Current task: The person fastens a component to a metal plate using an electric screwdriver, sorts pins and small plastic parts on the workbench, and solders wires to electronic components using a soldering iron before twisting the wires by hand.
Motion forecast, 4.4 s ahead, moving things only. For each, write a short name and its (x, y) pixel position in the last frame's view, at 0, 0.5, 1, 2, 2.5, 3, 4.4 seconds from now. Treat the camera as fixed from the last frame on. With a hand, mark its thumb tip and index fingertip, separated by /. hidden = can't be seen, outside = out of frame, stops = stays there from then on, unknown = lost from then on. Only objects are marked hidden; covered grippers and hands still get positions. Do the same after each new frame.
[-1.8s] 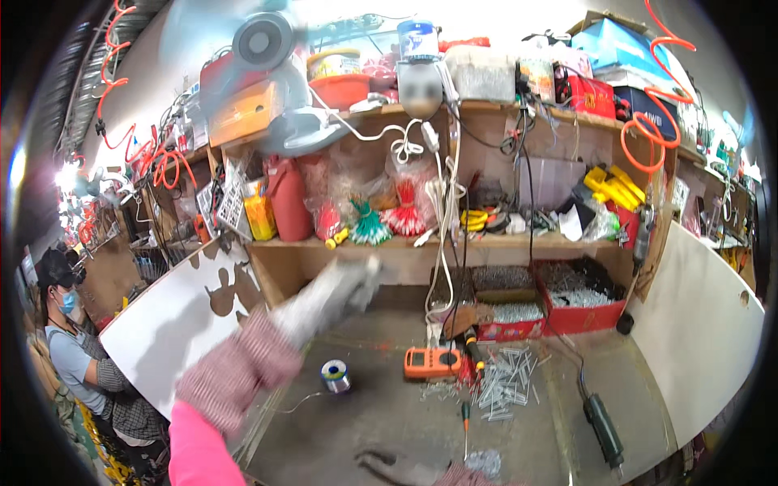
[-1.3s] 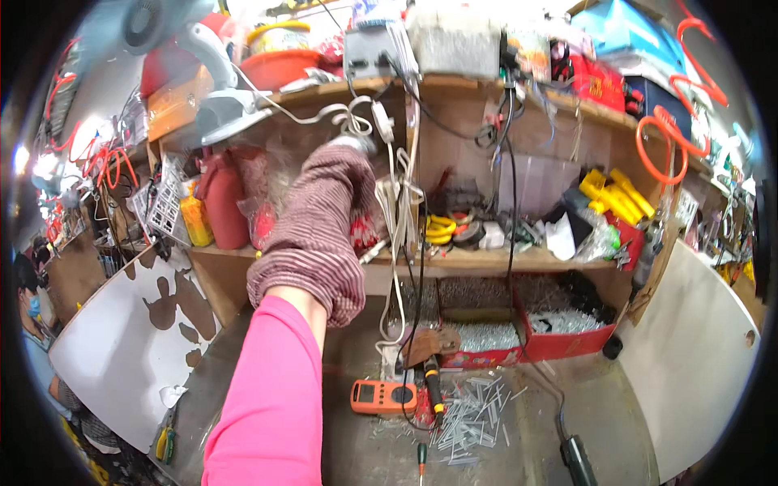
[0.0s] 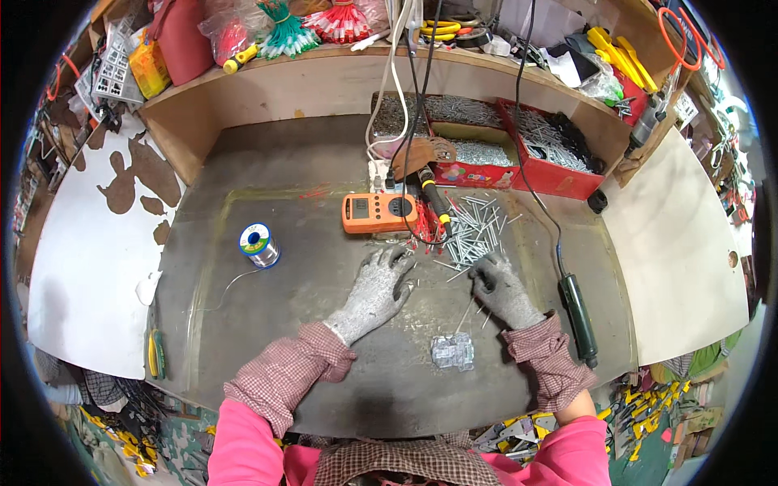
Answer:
bundle of short red wires: (428, 226) (422, 235) (427, 232) (453, 298) (456, 300) (464, 300) (470, 293)
left hand: (410, 285)/(410, 260) (411, 293)/(413, 268) (411, 287)/(411, 263) (421, 291)/(441, 284) (440, 303)/(452, 291) (432, 289)/(456, 283) (449, 301)/(448, 293)
right hand: (476, 281)/(475, 275) (412, 228)/(435, 213) (422, 217)/(429, 207) (475, 267)/(466, 268) (462, 286)/(463, 275) (453, 289)/(480, 258) (459, 299)/(454, 293)

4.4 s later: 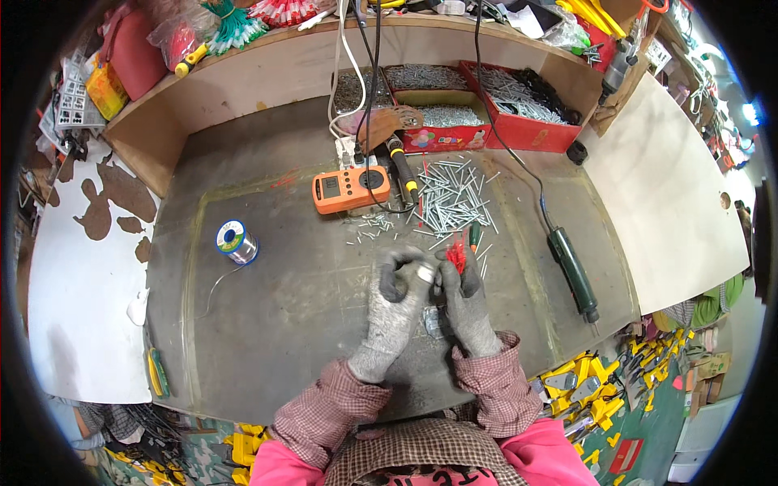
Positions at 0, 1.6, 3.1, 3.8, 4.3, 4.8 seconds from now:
bundle of short red wires: (456, 256) (442, 280) (460, 246) (456, 282) (422, 286) hidden
left hand: (435, 268)/(433, 260) (420, 267)/(433, 268) (436, 270)/(433, 255) (426, 291)/(425, 277) (386, 275)/(405, 259) (350, 289)/(363, 256)
right hand: (446, 265)/(441, 260) (432, 286)/(425, 293) (450, 260)/(446, 258) (457, 263)/(441, 277) (411, 265)/(401, 268) (325, 246)/(321, 242)

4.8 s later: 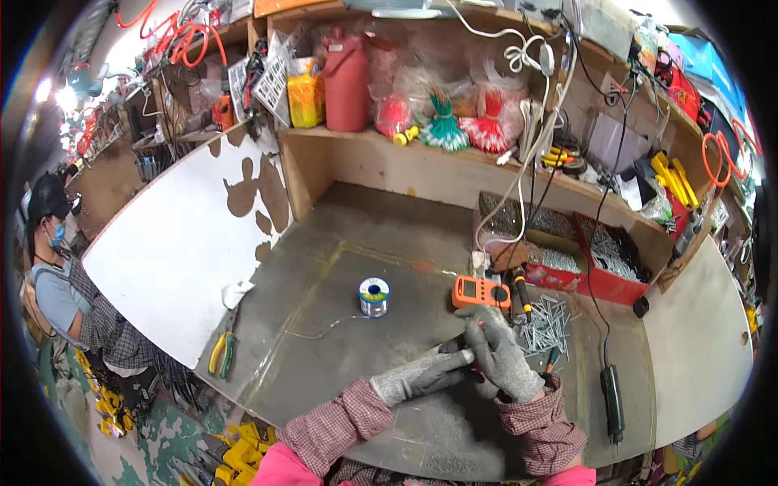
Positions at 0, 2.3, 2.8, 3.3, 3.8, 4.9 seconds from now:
pile of long silver screws: (545, 324) (545, 324) (552, 318) (543, 339) (553, 341) (554, 340)
left hand: (474, 360)/(485, 341) (386, 396)/(402, 383) (506, 355)/(507, 331) (520, 378)/(521, 353) (521, 382)/(521, 360) (497, 350)/(498, 334)
right hand: (476, 324)/(468, 321) (541, 310)/(538, 298) (518, 320)/(520, 307) (554, 347)/(554, 340) (544, 343)/(543, 333) (536, 334)/(531, 325)

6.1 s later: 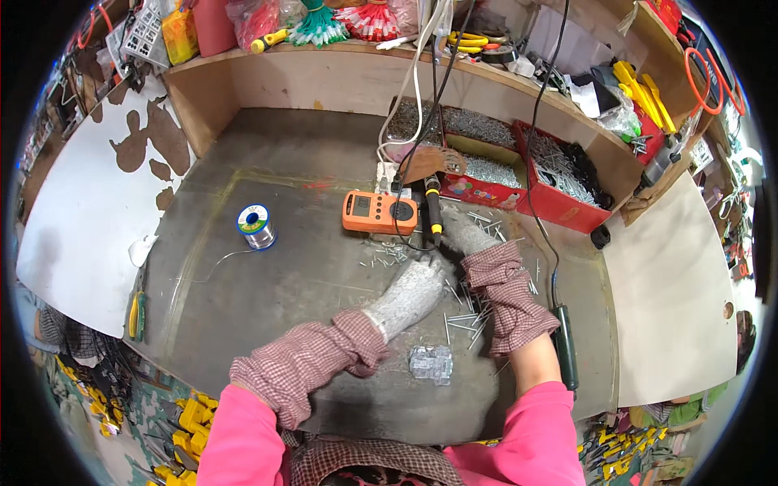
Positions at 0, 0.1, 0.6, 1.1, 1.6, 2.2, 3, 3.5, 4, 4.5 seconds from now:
pile of long silver screws: (478, 267) (471, 267) (538, 269) (538, 269) (538, 269) (489, 274) (489, 300) stops
left hand: (440, 290)/(435, 274) (422, 296)/(420, 274) (411, 273)/(417, 253) (397, 290)/(400, 272) (425, 294)/(424, 283) (437, 347)/(432, 289) (487, 293)/(477, 256) (449, 207)/(444, 196) (456, 216)/(449, 197) (470, 225)/(461, 205)
right hand: (430, 231)/(430, 213) (433, 232)/(433, 212) (432, 213)/(429, 202) (422, 263)/(424, 250) (467, 212)/(476, 209) (457, 259)/(458, 250) (498, 261)/(494, 255) (513, 237)/(516, 236) (501, 231)/(499, 217) (489, 233)/(495, 203)

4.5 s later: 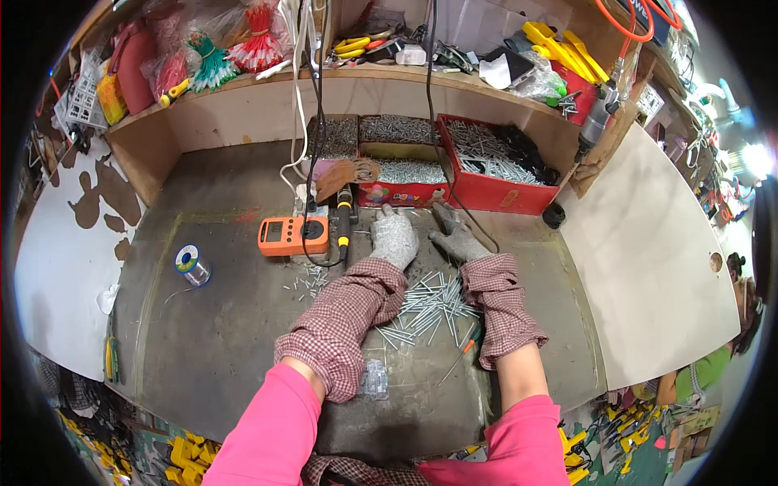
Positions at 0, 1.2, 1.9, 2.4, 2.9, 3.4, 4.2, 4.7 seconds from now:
pile of long silver screws: (432, 304) (422, 307) (465, 298) (452, 298) stops
pile of small silver screws: (308, 282) (308, 282) (308, 282) (309, 289) (310, 288) (314, 290) (299, 300) hidden
left hand: (409, 230)/(397, 212) (406, 334)/(408, 284) (461, 338)/(461, 288) (326, 307)/(325, 280) (309, 294)/(305, 270) (308, 300)/(306, 268) (283, 297)/(288, 285) (357, 476)/(376, 480)
right hand: (431, 235)/(434, 204) (442, 291)/(433, 276) (527, 354)/(526, 320) (438, 370)/(440, 342) (340, 277)/(347, 256) (335, 261)/(351, 260) (307, 305)/(313, 278) (320, 388)/(301, 374)

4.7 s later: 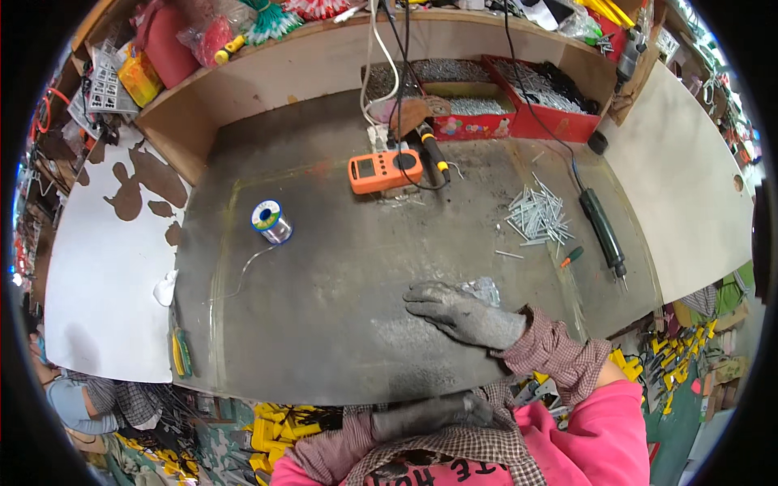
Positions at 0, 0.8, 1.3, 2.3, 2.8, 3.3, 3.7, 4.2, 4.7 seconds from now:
left hand: (472, 407)/(488, 408) (456, 409)/(468, 398) (450, 409)/(461, 395) (474, 74)/(465, 82) (358, 141)/(352, 119) (379, 276)/(368, 245) (349, 319)/(353, 293) (359, 310)/(330, 264) (345, 311)/(332, 279)
right hand: (430, 321)/(410, 309) (433, 389)/(424, 378) (436, 398)/(419, 375) (463, 285)/(453, 271) (472, 262)/(464, 258) (479, 261)/(471, 259) (445, 275)/(439, 271) (398, 275)/(393, 266) (378, 260)/(364, 252)

